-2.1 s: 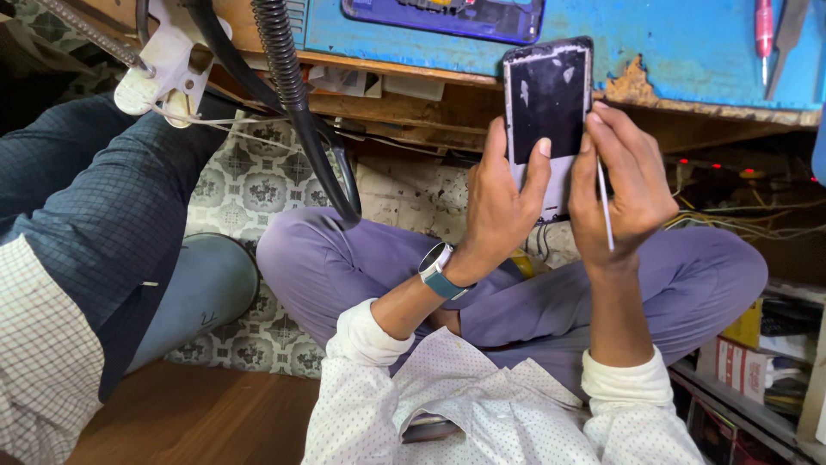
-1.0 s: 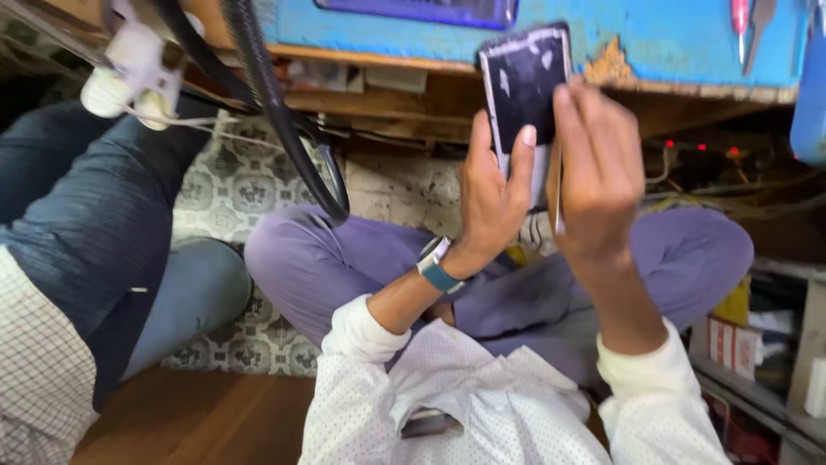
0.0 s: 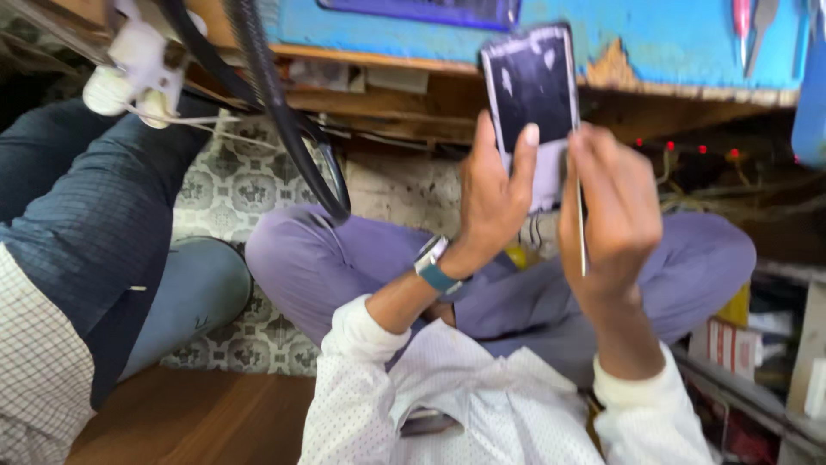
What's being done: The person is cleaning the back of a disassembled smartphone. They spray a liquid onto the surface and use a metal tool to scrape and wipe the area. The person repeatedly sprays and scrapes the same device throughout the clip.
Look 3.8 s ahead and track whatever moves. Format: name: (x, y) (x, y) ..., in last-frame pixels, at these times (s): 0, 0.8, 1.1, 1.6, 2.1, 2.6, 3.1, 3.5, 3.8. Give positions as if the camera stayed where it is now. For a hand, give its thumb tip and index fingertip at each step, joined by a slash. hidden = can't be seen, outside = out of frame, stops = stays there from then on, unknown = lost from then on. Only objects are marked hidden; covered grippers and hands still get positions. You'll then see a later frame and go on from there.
disassembled smartphone with black and silver panel: (533, 119) (532, 113) (533, 118) (522, 105) (526, 84) (528, 87) (525, 90) (529, 90) (533, 92)
silver metal tweezers: (580, 213) (578, 190) (574, 187) (577, 222) (570, 201) (570, 220) (564, 194) (574, 200) (582, 170)
left hand: (533, 130)/(520, 117) (534, 129)/(523, 114) (535, 131)/(521, 116) (534, 128)/(482, 76) (528, 89)/(473, 22) (533, 93)/(478, 24) (535, 103)/(472, 25) (536, 103)/(476, 25) (537, 111)/(481, 35)
right hand: (575, 164)/(577, 143) (580, 152)/(580, 132) (571, 134)/(576, 105) (569, 179)/(573, 152) (572, 172)/(574, 143) (568, 169)/(572, 144) (567, 159)/(569, 138) (570, 139)/(574, 120) (573, 120)/(578, 96)

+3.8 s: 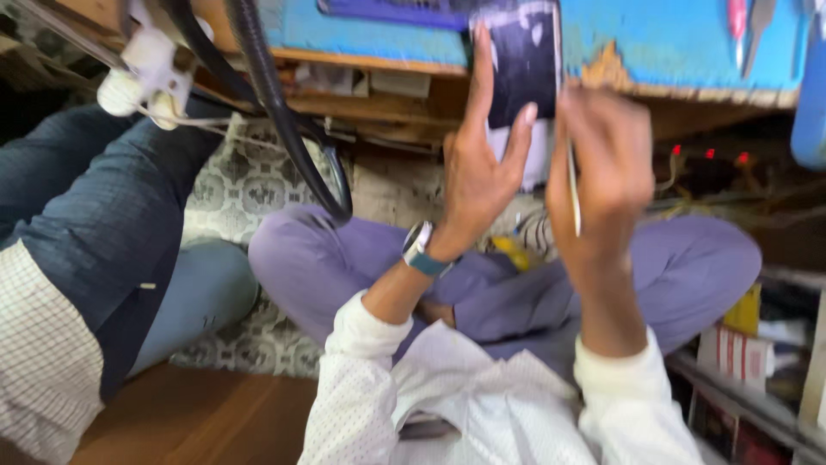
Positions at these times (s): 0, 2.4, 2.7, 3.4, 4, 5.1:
disassembled smartphone with black and silver panel: (523, 96) (506, 124) (495, 118) (495, 115) (496, 109) (472, 112)
silver metal tweezers: (572, 171) (626, 39) stops
small orange brush: hidden hidden hidden (527, 67) (536, 152) (491, 214)
left hand: (528, 114)/(470, 42) (501, 138)/(464, 81) (500, 130)/(431, 55) (502, 124)/(436, 49) (503, 120)/(436, 52) (409, 106)/(495, 96)
right hand: (561, 122)/(564, 98) outside outside (563, 133)/(552, 68) (580, 195)/(552, 149) (528, 242)/(508, 211)

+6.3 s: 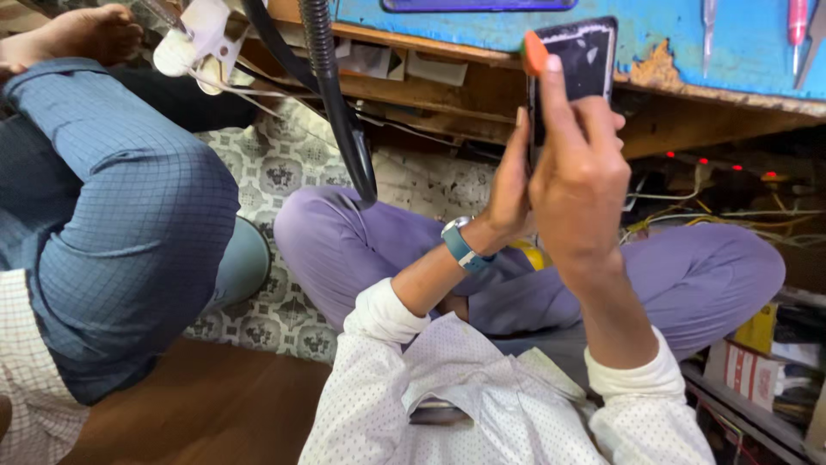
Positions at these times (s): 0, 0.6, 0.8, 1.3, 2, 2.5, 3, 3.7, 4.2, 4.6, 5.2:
disassembled smartphone with black and silver panel: (573, 103) (574, 114) (592, 124) (565, 131) (558, 134) (561, 139) (555, 129) (555, 132) (554, 132) stops
silver metal tweezers: (709, 28) (709, 28) (712, 39) (719, 64) (678, 126) (669, 136) (587, 52) (598, 61) (612, 66) (591, 154) (579, 164)
small orange brush: (537, 57) hidden hidden hidden (802, 46) stops
left hand: (519, 111)/(595, 117) (513, 104)/(613, 124) (540, 108)/(621, 130) (549, 126)/(585, 130) (547, 126)/(580, 143) (548, 129)/(575, 149) (546, 128)/(571, 144) (546, 126)/(574, 144) (545, 128)/(573, 147) (544, 131)/(568, 144) (544, 132)/(566, 147)
right hand: (555, 123)/(554, 71) (783, 19)/(797, 4) (709, 20)/(734, 12) (713, 32)/(719, 26) (640, 85)/(631, 77) (627, 102)/(617, 80) (590, 105)/(582, 78) (606, 95)/(593, 76) (635, 104)/(619, 85) (575, 104)/(572, 85) (569, 102)/(565, 82)

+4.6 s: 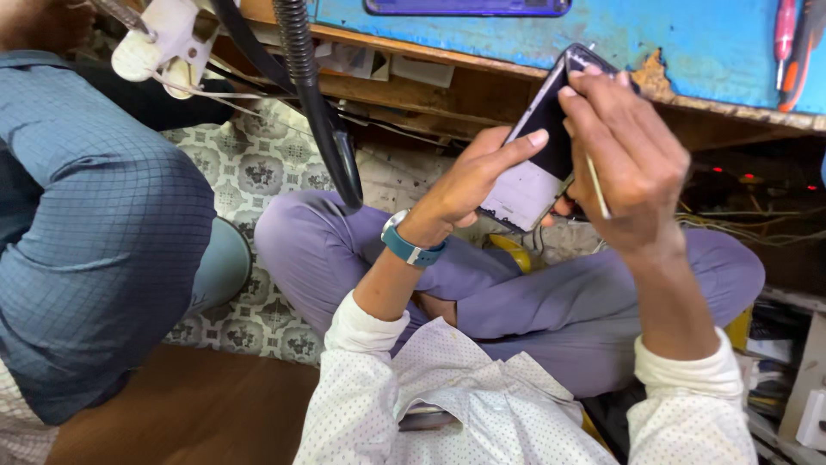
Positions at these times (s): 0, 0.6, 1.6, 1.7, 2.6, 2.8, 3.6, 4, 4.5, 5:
disassembled smartphone with black and silver panel: (547, 139) (546, 143) (559, 137) (557, 138) (561, 131) (565, 135) (569, 141) (561, 139) (550, 130) (547, 131)
silver metal tweezers: (592, 168) (584, 174) (583, 169) (574, 171) (588, 63) (546, 193) (669, 185) (602, 171) (594, 154) (588, 160)
right hand: (572, 111)/(570, 92) (565, 109)/(562, 88) (576, 110)/(577, 84) (575, 113)/(575, 83) (563, 123)/(574, 79) (564, 120)/(568, 74) (663, 135)/(682, 104) (604, 119)/(606, 95) (588, 108)/(591, 83) (588, 107)/(590, 80)

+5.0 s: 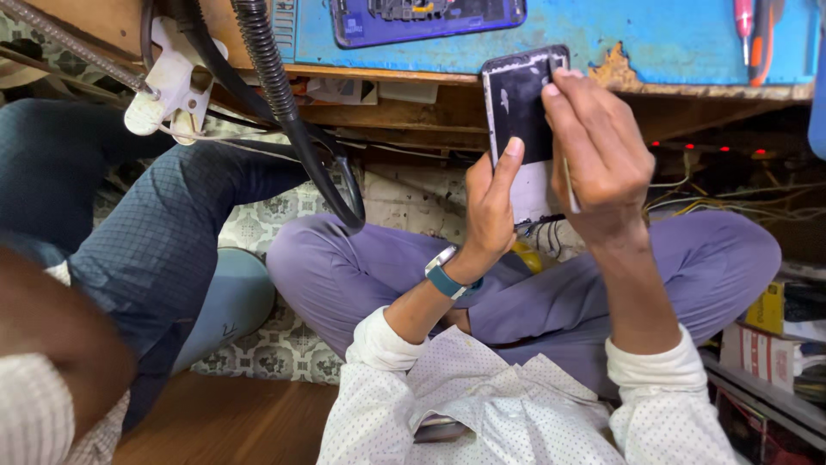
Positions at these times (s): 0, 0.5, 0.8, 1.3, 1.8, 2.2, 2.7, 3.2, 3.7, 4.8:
silver metal tweezers: (565, 161) (544, 174) (554, 174) (726, 139) (558, 93) (567, 96) (578, 99) (679, 159) (575, 199) (558, 188)
left hand: (513, 146)/(537, 142) (513, 144)/(536, 133) (511, 142)/(536, 133) (502, 139)/(548, 134) (508, 144)/(548, 141) (504, 138)/(549, 134) (513, 137)/(540, 143) (506, 136)/(551, 129) (520, 139)/(543, 126) (516, 136)/(535, 130)
right hand: (560, 111)/(556, 87) (553, 124)/(556, 81) (560, 115)/(558, 81) (677, 40)/(654, 60) (565, 46)/(585, 54) (698, 20)/(691, 44) (581, 57)/(586, 70) (695, 151)/(668, 139) (561, 155)/(566, 139) (552, 140)/(555, 114)

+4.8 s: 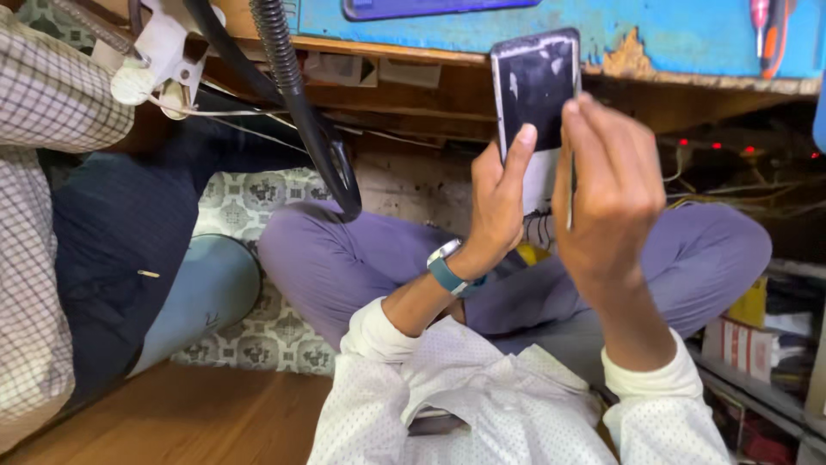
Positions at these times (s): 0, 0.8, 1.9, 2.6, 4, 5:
silver metal tweezers: (572, 178) (576, 151) (587, 166) (599, 231) (577, 127) (558, 137)
left hand: (525, 124)/(543, 119) (522, 131)/(542, 121) (518, 127)/(542, 119) (519, 132)/(555, 119) (525, 134)/(539, 135) (521, 131)/(540, 141)
right hand: (568, 127)/(573, 100) (576, 116)/(576, 88) (578, 120)/(580, 103) (583, 183)/(584, 169) (573, 75)/(572, 56) (556, 98)/(556, 70)

